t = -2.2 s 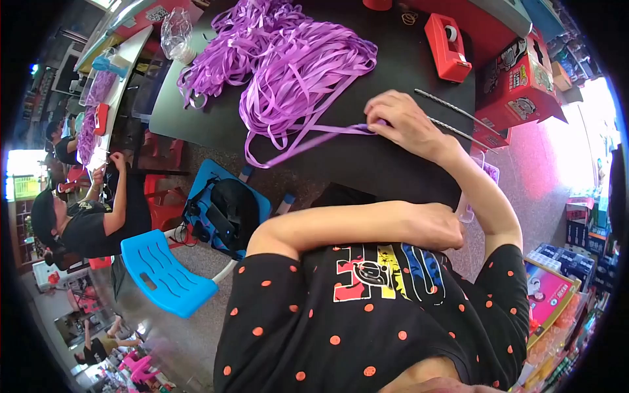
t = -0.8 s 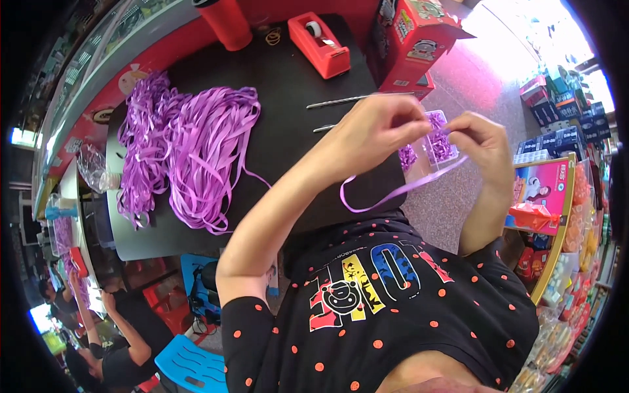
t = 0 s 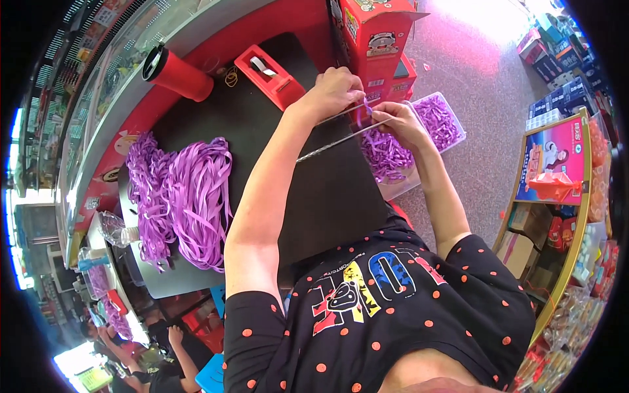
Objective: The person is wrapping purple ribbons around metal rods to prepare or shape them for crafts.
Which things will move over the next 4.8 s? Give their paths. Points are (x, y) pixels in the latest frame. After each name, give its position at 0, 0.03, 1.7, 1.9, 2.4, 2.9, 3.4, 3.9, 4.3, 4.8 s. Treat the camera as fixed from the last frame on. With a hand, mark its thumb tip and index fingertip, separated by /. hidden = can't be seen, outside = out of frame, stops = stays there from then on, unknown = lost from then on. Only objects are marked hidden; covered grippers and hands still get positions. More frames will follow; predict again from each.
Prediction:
purple ribbon loop: (368, 108) (366, 109) (364, 127) (367, 131) (365, 144) (372, 153) (384, 169) (389, 174) (410, 148) (349, 86)
left hand: (363, 96)/(357, 93) (361, 96)/(355, 93) (357, 109)/(354, 106) (356, 108)/(354, 106) (357, 108)/(352, 105) (355, 107)/(351, 104) (353, 105)/(349, 103) (353, 103)/(349, 101) (354, 103)/(350, 101) (351, 112)/(352, 107)
right hand: (375, 113)/(371, 115) (372, 113)/(368, 115) (369, 130)/(367, 127) (373, 144)/(372, 142) (368, 167)/(368, 167) (383, 191)/(384, 186) (407, 236)/(410, 233) (421, 250)/(421, 236) (487, 200)/(481, 142) (322, 20)/(315, 17)

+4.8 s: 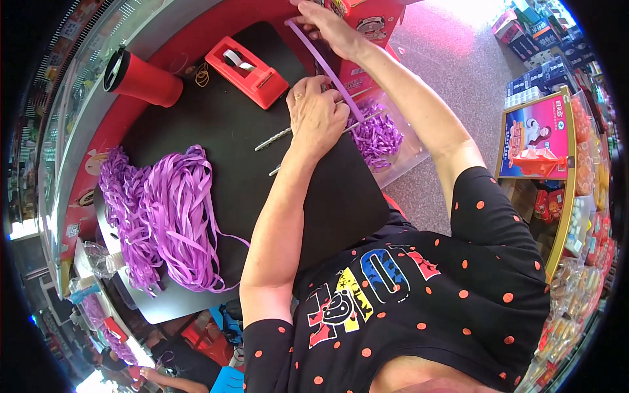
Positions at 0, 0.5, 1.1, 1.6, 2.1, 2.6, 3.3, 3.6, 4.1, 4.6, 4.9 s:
purple ribbon loop: (332, 77) (347, 110) (365, 136) (376, 142) (348, 93) (364, 109) (352, 113) (354, 110) stops
left hand: (337, 105)/(336, 99) (336, 107)/(335, 102) (335, 107)/(340, 96) (336, 105)/(341, 93) (335, 105)/(326, 79) (309, 94)/(313, 81) (388, 154)/(401, 161) (350, 117)/(376, 108) (344, 126)/(366, 117) (352, 120)/(373, 115) (352, 119)/(374, 114)
right hand: (299, 6)/(290, 4) (318, 64)/(310, 58) (408, 165)/(394, 154) (432, 176)/(416, 156) (364, 26)/(341, 18) (360, 81)/(348, 81) (378, 114)/(370, 111) (376, 105)/(368, 106) (312, 56)/(306, 50) (252, 59)/(264, 64) (252, 52)/(263, 57)

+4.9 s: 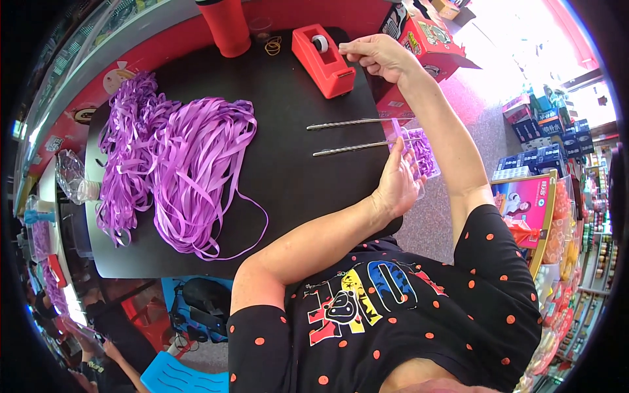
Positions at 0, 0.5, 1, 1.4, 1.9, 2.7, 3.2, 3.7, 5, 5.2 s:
piece of clear tape: (338, 51) (348, 76) (358, 91) (413, 145) (414, 158) (420, 147) (399, 135) (395, 133) hidden hidden
left hand: (396, 136)/(404, 143) (397, 136)/(406, 138) (398, 136)/(413, 136) (417, 149)/(408, 142) (421, 156)/(407, 141) (420, 156)/(405, 141) (420, 156)/(402, 140) (419, 157)/(402, 139) (415, 165)/(404, 142) (416, 167)/(404, 141)
right hand: (342, 47)/(346, 56) (352, 75)/(352, 80) (362, 86)/(365, 93) (421, 149)/(417, 145) (422, 164)/(418, 155) (427, 149)/(425, 147) (400, 130)/(402, 129) (402, 128)/(402, 128) (397, 131)/(391, 135) (398, 130)/(394, 135)

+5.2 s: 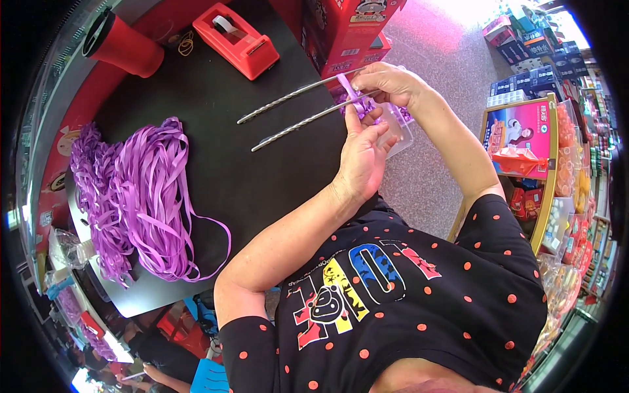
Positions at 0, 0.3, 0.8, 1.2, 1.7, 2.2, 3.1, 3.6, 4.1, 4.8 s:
left hand: (383, 125)/(363, 96) (384, 128)/(363, 95) (381, 130)/(359, 94) (378, 128)/(364, 97) (379, 126)/(363, 96) (380, 127)/(359, 96) (393, 151)/(397, 122) (173, 242)/(171, 228) (148, 283)/(135, 276) (154, 261)/(134, 259)
right hand: (353, 84)/(351, 91) (354, 82)/(356, 90) (366, 79)/(363, 85) (352, 87)/(346, 90) (345, 93)/(334, 99) (360, 102)/(342, 86) (350, 75)/(343, 69) (398, 66)/(391, 69) (384, 218)/(379, 216) (388, 202)/(386, 199)

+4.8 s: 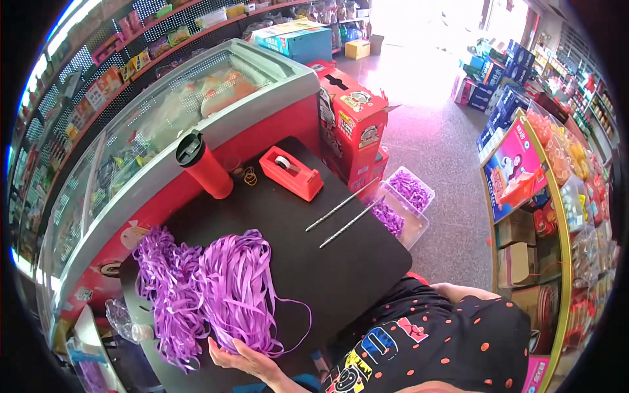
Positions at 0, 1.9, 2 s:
left hand: (233, 341)/(209, 341) (246, 334)/(216, 336) (246, 333)/(216, 335)
right hand: (426, 280)/(423, 279) (408, 276)/(410, 275) (404, 276)/(407, 274)

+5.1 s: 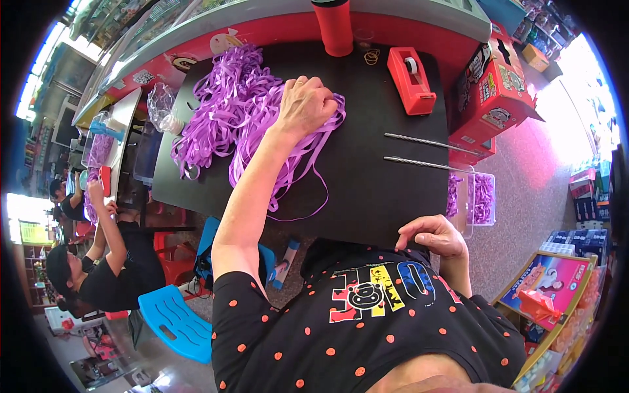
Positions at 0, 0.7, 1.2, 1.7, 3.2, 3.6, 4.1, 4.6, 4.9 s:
purple ribbon loop: hidden (285, 112) (203, 118) (172, 167) (137, 267) (294, 180) (526, 176) (466, 153) (451, 151)
left hand: (329, 102)/(327, 100) (276, 101)/(279, 90) (113, 114)/(110, 102) (101, 175)/(93, 153) (62, 279)/(66, 276) (278, 145)/(275, 112) (511, 129)/(514, 121) (466, 127)/(470, 125) (451, 125)/(459, 124)
right hand: (418, 240)/(401, 232) (417, 235)/(402, 231) (417, 237)/(402, 232) (370, 194)/(354, 183) (265, 146)/(263, 122) (298, 115)/(282, 126) (552, 153)/(546, 142) (473, 169)/(468, 167) (456, 160)/(451, 159)

